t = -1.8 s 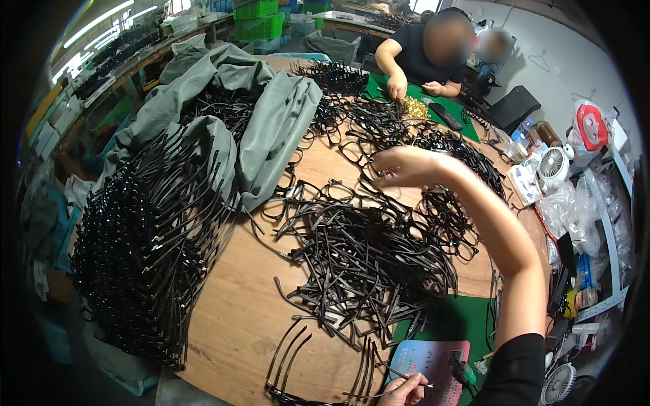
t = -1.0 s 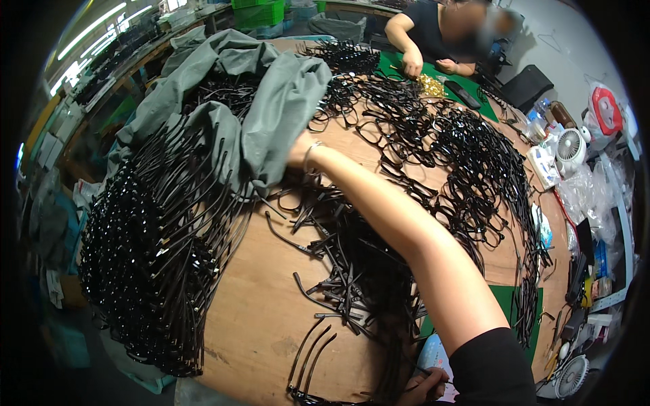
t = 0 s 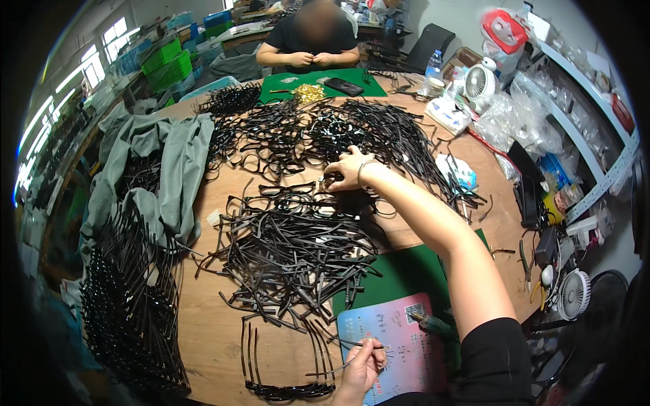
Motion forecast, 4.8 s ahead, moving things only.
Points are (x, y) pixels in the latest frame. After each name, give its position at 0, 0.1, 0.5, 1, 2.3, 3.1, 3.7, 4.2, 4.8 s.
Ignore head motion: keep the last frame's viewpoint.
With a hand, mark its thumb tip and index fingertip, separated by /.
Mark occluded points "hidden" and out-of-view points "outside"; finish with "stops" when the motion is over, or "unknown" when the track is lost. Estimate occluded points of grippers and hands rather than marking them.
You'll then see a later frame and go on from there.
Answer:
green electric screwdriver with brass tip: (433, 325) (433, 325) (433, 325) (412, 317) (440, 378) (445, 379) (458, 343) (452, 346) (447, 355)
black eyeglass front: hidden hidden hidden hidden (430, 373) (433, 376) (424, 382) (426, 384) (427, 387)
black temple arm: (347, 342) (346, 343) (366, 335) (388, 364) (371, 367) (391, 371) (398, 377) (401, 383) (390, 356)
black temple arm: (331, 370) (328, 371) (360, 378) (406, 386) (400, 398) (424, 387) (420, 391) (428, 395) (416, 398)
bunch of black eyeglass fronts: (343, 195) (351, 201) (406, 218) (404, 236) stops
left hand: (367, 341)/(377, 345) (359, 341)/(371, 345) (395, 344)/(399, 354) (401, 354)/(400, 352) (409, 358)/(404, 354) (416, 352)/(414, 349) (413, 357)/(418, 352) (416, 362)/(421, 354) (419, 355)/(419, 352)
right hand: (331, 194)/(328, 174) (340, 194)/(332, 177) (419, 215)/(404, 194) (412, 330)/(415, 308) (438, 381)/(434, 375) (441, 387)/(435, 376) (453, 352)/(446, 339) (452, 353)/(443, 340) (445, 367)/(434, 357)

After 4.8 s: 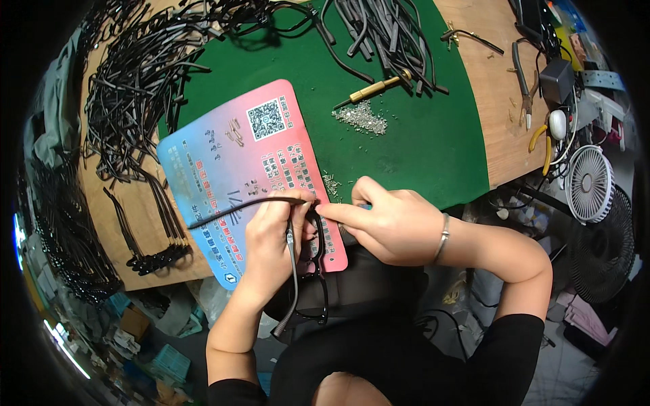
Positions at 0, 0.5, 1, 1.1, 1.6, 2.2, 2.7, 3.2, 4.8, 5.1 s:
green electric screwdriver with brass tip: (366, 208) (357, 206) (354, 201) (355, 200) (396, 193) (382, 194) (365, 232) (367, 234) (388, 199) (376, 201)
black eyeglass front: (319, 266) (322, 262) (321, 263) (321, 261) (303, 217) (296, 194) (291, 191) (294, 190) (162, 262) hidden
black temple arm: (247, 204) (250, 222) (249, 196) (250, 198) (240, 179) (218, 160) (194, 144) (195, 147) (117, 235) hidden
black temple arm: (296, 284) (307, 282) (313, 278) (311, 278) (252, 288) (315, 320) (296, 313) (295, 307) (162, 197) hidden
left hand: (305, 203)/(308, 197) (304, 205)/(309, 196) (305, 198)/(309, 192) (304, 199)/(307, 193) (275, 209)/(271, 171) (325, 257)/(327, 251) (320, 249)/(316, 249) (319, 249)/(317, 250) (192, 243)/(182, 238) (169, 123)/(160, 124)
right hand: (356, 233)/(330, 211) (356, 219)/(335, 200) (354, 216)/(335, 196) (354, 214)/(335, 195) (382, 214)/(360, 183) (378, 206)/(350, 183) (361, 254)/(337, 242) (364, 253)/(333, 242) (383, 212)/(370, 190) (372, 213)/(361, 194)

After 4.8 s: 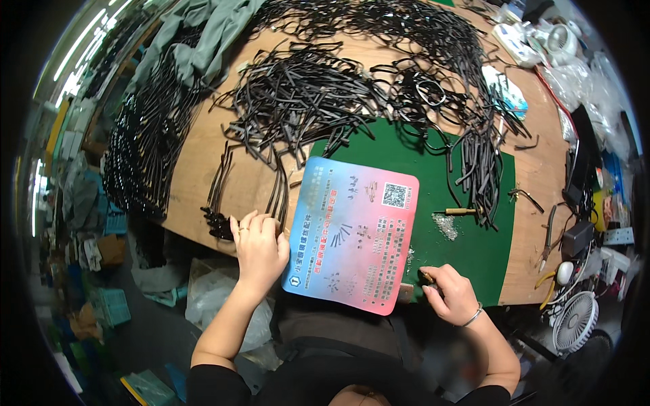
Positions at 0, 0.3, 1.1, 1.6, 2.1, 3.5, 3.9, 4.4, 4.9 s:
green electric screwdriver with brass tip: (434, 282) (426, 279) (538, 218) (483, 271) (444, 282) (449, 272) (453, 270) (407, 290) (408, 289)
black temple arm: hidden hidden (347, 207) (396, 290) (412, 291) (392, 284) (384, 280) (383, 281) (387, 278)
left hand: (278, 235)/(274, 226) (323, 146)/(314, 140) (320, 173)/(319, 159) (390, 292)/(400, 279) (408, 298)/(416, 285) (389, 281)/(398, 268) (379, 283)/(387, 270) (382, 279)/(389, 268) (385, 277)/(391, 264)
right hand: (426, 289)/(425, 271) (419, 287)/(419, 271) (529, 210)/(530, 217) (470, 265)/(470, 262) (420, 274)/(426, 274) (437, 276)/(440, 253) (437, 277)/(441, 251) (405, 297)/(400, 283) (404, 291)/(395, 275)

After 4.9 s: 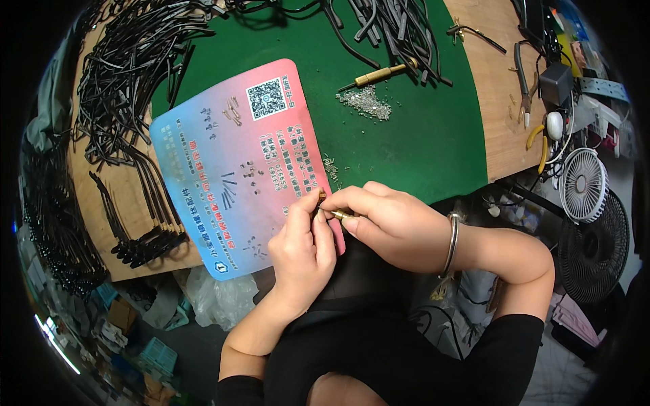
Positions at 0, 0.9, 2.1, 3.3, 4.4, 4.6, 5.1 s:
green electric screwdriver with brass tip: (351, 218) (360, 229) (375, 213) (472, 73) (385, 200) stops
black temple arm: (319, 210) (317, 213) (311, 205) (260, 147) hidden hidden hidden
black temple arm: hidden hidden hidden (261, 49) (342, 233) (343, 229) (350, 236)
left hand: (316, 210)/(315, 190) (315, 208)/(316, 188) (314, 208)/(317, 189) (249, 42)/(261, 25) (343, 239)/(351, 215) (347, 233)/(354, 211) (351, 246)/(362, 228)
right hand: (346, 224)/(324, 206) (343, 214)/(322, 209) (360, 216)/(354, 193) (454, 72)/(456, 78) (349, 215)/(360, 200) (349, 214)/(363, 200) (353, 231)/(359, 222)

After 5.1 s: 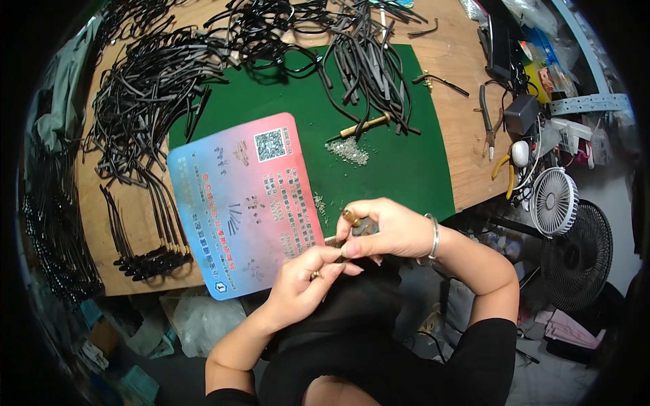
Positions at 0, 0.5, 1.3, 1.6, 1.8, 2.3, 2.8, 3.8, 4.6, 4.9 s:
green electric screwdriver with brass tip: (363, 226) (393, 201) (382, 191) (379, 192) (382, 191) (370, 201) (332, 242) (369, 217) (310, 93) (317, 90)
black temple arm: hidden hidden hidden hidden hidden hidden hidden hidden (267, 296) (281, 264)
black temple arm: (336, 258) (307, 244) (301, 246) (297, 238) (297, 237) (298, 235) (305, 236) (291, 218) (266, 264) (244, 211)
black eyeglass front: hidden hidden hidden hidden hidden hidden hidden hidden (288, 72) (284, 100)
left hand: (337, 266)/(346, 252) (306, 244)/(313, 225) (298, 246)/(304, 227) (293, 237)/(297, 220) (294, 239)/(298, 221) (299, 238)/(305, 220) (301, 243)/(303, 217) (293, 227)/(292, 202) (275, 254)/(278, 225) (286, 222)/(285, 227)
right hand: (339, 250)/(343, 247) (372, 212)/(366, 185) (370, 205)/(359, 175) (368, 204)/(357, 178) (371, 205)/(360, 175) (364, 210)/(350, 189) (329, 250)/(316, 229) (362, 231)/(357, 201) (311, 95)/(315, 93) (307, 105)/(317, 99)

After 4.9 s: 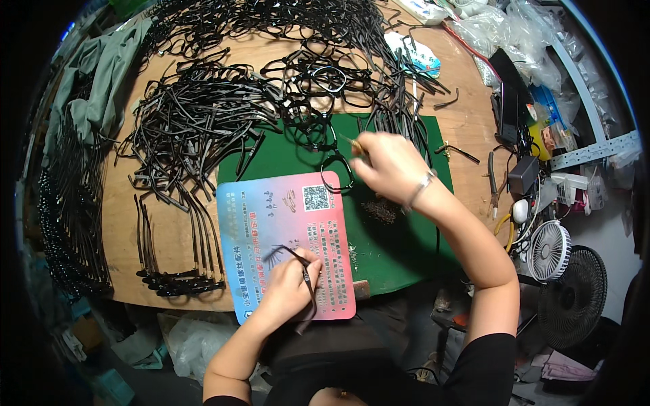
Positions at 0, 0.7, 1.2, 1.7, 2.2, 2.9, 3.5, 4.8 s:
green electric screwdriver with brass tip: (364, 153) (378, 304) (381, 269) (393, 262) (386, 264) (372, 271) (366, 269) (386, 261)
black temple arm: (311, 299) (320, 306) (340, 290) (350, 299) (349, 298) (348, 305) (349, 301) hidden
black temple arm: (283, 249) (250, 265) (276, 274) (294, 287) (303, 297) (288, 274) (293, 271) (293, 213)
black eyeglass front: (335, 157) (348, 292) (344, 296) (329, 306) (335, 309) (329, 310) (331, 310) (325, 264)
left hand: (321, 263)/(318, 268) (303, 260)/(300, 254) (318, 259)/(318, 253) (314, 271)/(327, 259) (322, 275)/(331, 262) (315, 268)/(332, 260) (323, 266)/(332, 259) (325, 313)/(326, 305)
right hand: (355, 166)/(362, 161) (369, 305)/(366, 288) (370, 281)/(368, 252) (380, 276)/(372, 255) (375, 279)/(364, 252) (361, 287)/(345, 271) (362, 280)/(351, 262) (377, 271)/(366, 252)

